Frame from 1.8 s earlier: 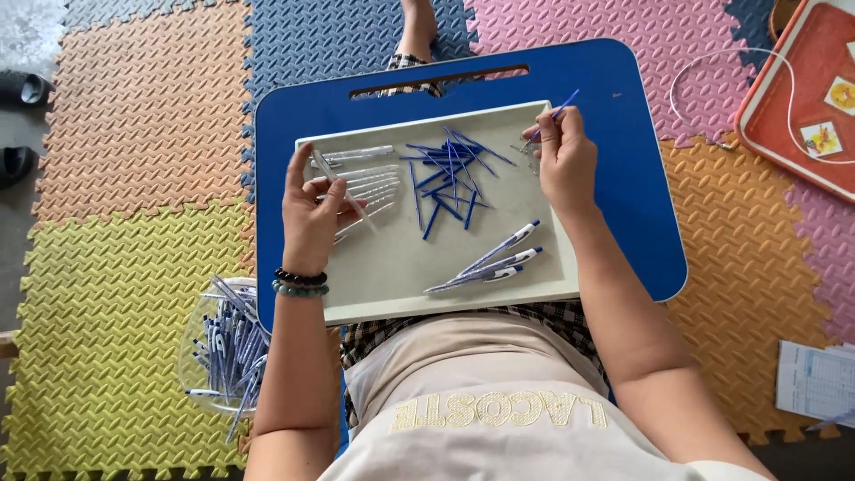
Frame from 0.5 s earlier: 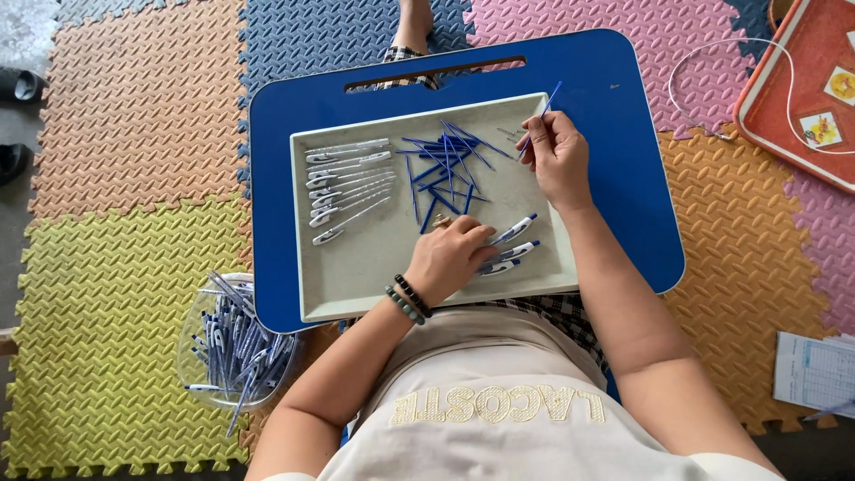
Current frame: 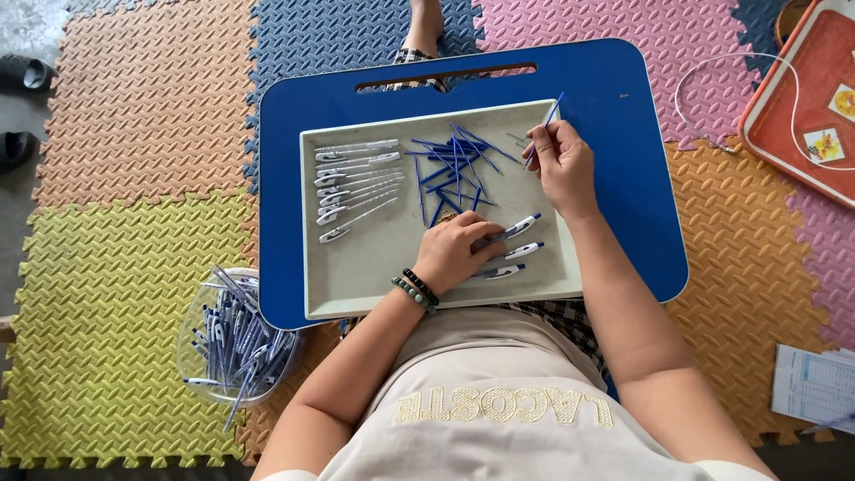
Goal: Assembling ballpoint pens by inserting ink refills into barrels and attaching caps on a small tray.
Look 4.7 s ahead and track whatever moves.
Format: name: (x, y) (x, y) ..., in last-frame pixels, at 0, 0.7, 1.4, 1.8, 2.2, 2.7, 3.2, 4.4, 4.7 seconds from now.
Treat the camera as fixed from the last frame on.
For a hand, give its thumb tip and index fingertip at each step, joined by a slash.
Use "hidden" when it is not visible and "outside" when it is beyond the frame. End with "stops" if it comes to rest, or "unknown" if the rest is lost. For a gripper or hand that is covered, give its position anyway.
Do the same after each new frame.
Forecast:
clear pen with white clip: (506, 234) (505, 235) (504, 234) (449, 195) (428, 196) (432, 201) (435, 203) (449, 228) (445, 230)
thin blue ink refill: (544, 130) (544, 130) (545, 128) (558, 121) (486, 176) (476, 195) (471, 205) (533, 125) (528, 130)
left hand: (504, 246)/(500, 230) (494, 244)/(497, 233) (494, 242)/(496, 232) (448, 206)/(447, 183) (431, 208)/(424, 178) (434, 216)/(425, 187) (440, 218)/(426, 187) (453, 234)/(450, 202) (448, 233)/(442, 191)
right hand: (538, 127)/(528, 138) (538, 128)/(527, 138) (538, 129)/(527, 138) (529, 132)/(538, 125) (450, 189)/(459, 181) (438, 203)/(447, 197) (436, 206)/(450, 201) (498, 108)/(487, 115) (487, 127)/(487, 133)

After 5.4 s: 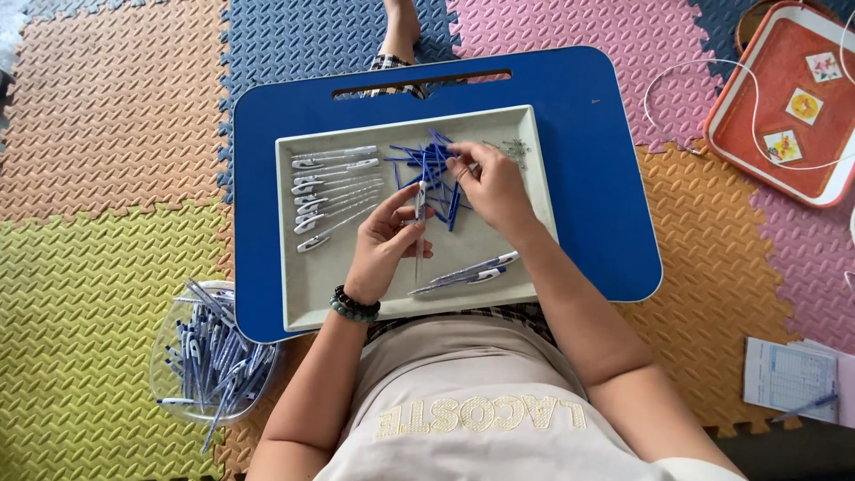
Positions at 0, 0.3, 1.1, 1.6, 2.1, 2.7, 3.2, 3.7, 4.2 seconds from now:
clear pen with white clip: (419, 227) (425, 235) (391, 230) (314, 211) (343, 245) (347, 225) (340, 221) stops
clear pen with white clip: (476, 269) (476, 269) (476, 269) (476, 269) (476, 269) (476, 269) (502, 270) (470, 234) (414, 217)
thin blue ink refill: (425, 164) (437, 172) (458, 174) (539, 130) (544, 136) (544, 141) (552, 135) (560, 128) (456, 191)
left hand: (420, 223)/(415, 187) (424, 220)/(427, 195) (399, 208)/(415, 207) (325, 221)/(340, 225) (350, 250)/(365, 253) (346, 230)/(337, 217) (487, 269)/(484, 257) (456, 240)/(464, 222) (414, 220)/(414, 192)
right hand: (445, 163)/(447, 151) (438, 174)/(429, 185) (452, 183)/(453, 172) (523, 134)/(524, 135) (531, 138)/(528, 140) (529, 144)/(528, 145) (540, 139)/(538, 140) (525, 135)/(534, 128) (424, 209)/(432, 200)

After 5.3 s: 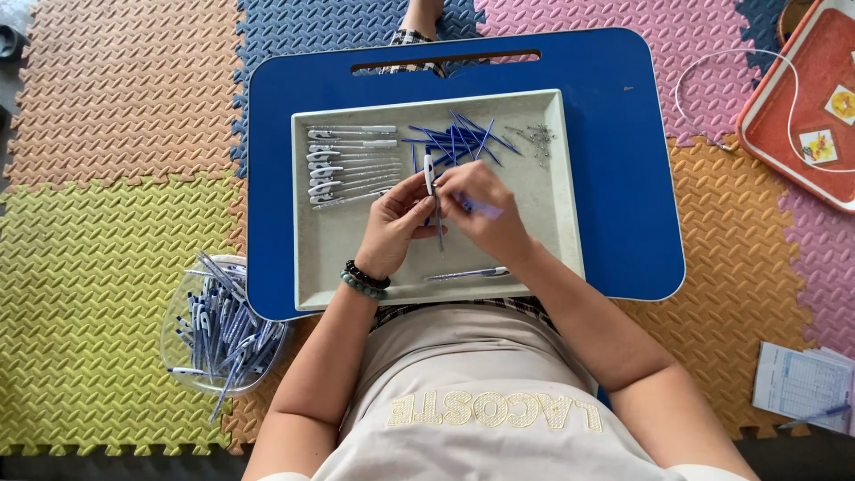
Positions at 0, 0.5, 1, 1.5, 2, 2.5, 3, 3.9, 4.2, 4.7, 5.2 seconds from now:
clear pen with white clip: (433, 196) (439, 212) (442, 222) (433, 220) (417, 232) (394, 214) (358, 189) (366, 204) (353, 213) stops
clear pen with white clip: (468, 274) (468, 274) (468, 274) (468, 274) (468, 274) (468, 274) (468, 274) (468, 274) (468, 274) (486, 257) (458, 209)
thin blue ink refill: (474, 204) (487, 144) (568, 109) hidden hidden hidden hidden hidden hidden hidden hidden
thin blue ink refill: hidden hidden (464, 161) (448, 151) (462, 160) (484, 157) (584, 121) (583, 124) (585, 123) (569, 130) (578, 126)
dark blue pen plunger: hidden hidden (518, 110) (475, 201) (475, 201) (475, 201) (475, 201) (475, 201) (475, 201) (475, 201) hidden
left hand: (429, 199)/(427, 173) (437, 212)/(440, 181) (440, 224)/(448, 193) (431, 212)/(434, 176) (419, 211)/(433, 187) (398, 194)/(411, 190) (371, 196)/(364, 182) (364, 201)/(376, 199) (473, 259)/(473, 250) (485, 252)/(492, 244) (459, 208)/(467, 189)
right hand: (438, 193)/(440, 196) (446, 155)/(452, 164) (546, 89)/(536, 92) (465, 151)/(478, 122) (464, 153)/(453, 163) (484, 151)/(482, 147) (567, 122)/(567, 123) (566, 124)/(562, 126) (563, 127)/(561, 125) (550, 134)/(548, 140) (560, 131)/(555, 135)

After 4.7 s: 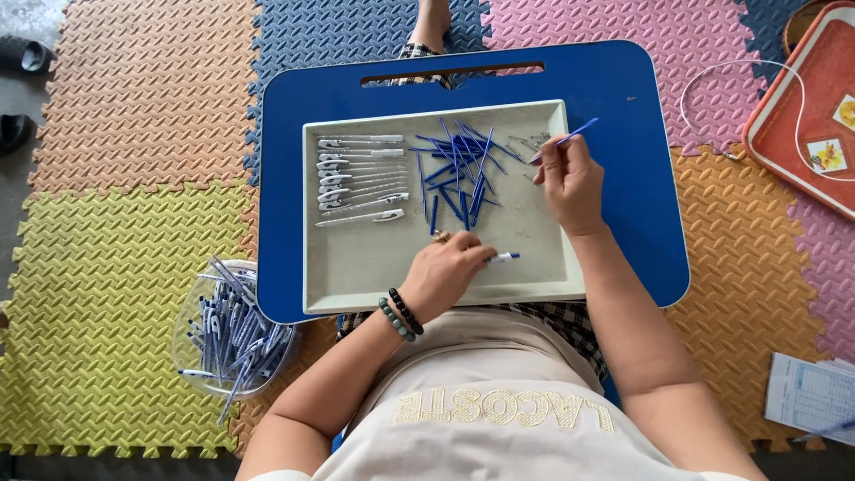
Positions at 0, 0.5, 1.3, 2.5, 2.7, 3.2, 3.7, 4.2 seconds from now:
clear pen with white clip: (484, 261) (455, 214) (442, 220) (440, 221) (440, 222) (450, 230) (442, 240) (430, 240)
thin blue ink refill: (564, 140) (572, 136) (487, 196) (482, 214) (484, 213) (500, 181) (519, 165) (489, 153)
dark blue pen plunger: hidden hidden hidden hidden hidden hidden (467, 188) (461, 226)
left hand: (484, 259)/(491, 251) (459, 215)/(466, 197) (443, 222)/(435, 187) (440, 220)/(434, 191) (440, 221)/(435, 191) (451, 234)/(452, 203) (442, 244)/(448, 213) (432, 232)/(432, 197)
right hand: (546, 144)/(544, 150) (555, 141)/(550, 145) (452, 209)/(460, 203) (447, 216)/(456, 211) (447, 219)/(456, 212) (456, 184)/(458, 188) (476, 159)/(471, 164) (454, 177)/(480, 145)

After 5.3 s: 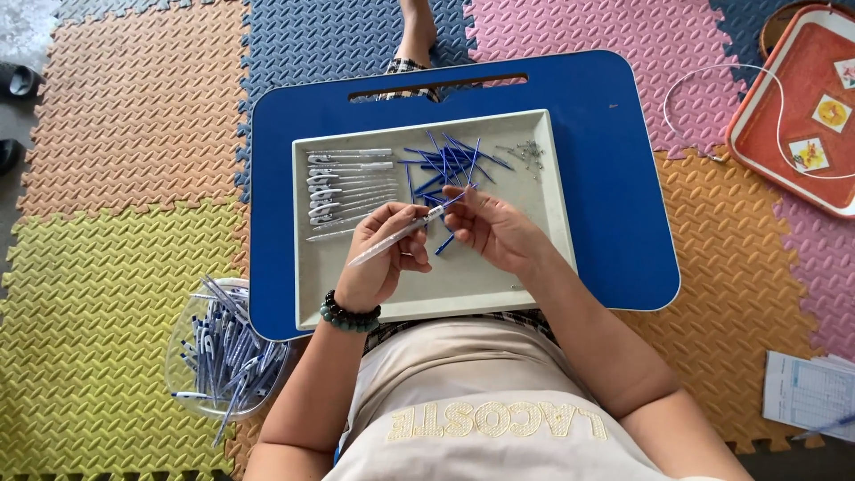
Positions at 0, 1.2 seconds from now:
clear pen with white clip: (397, 237) (364, 237)
thin blue ink refill: (458, 198) (543, 133)
left hand: (407, 208)/(420, 211) (368, 241)/(373, 232)
right hand: (474, 186)/(451, 190) (540, 147)/(539, 145)

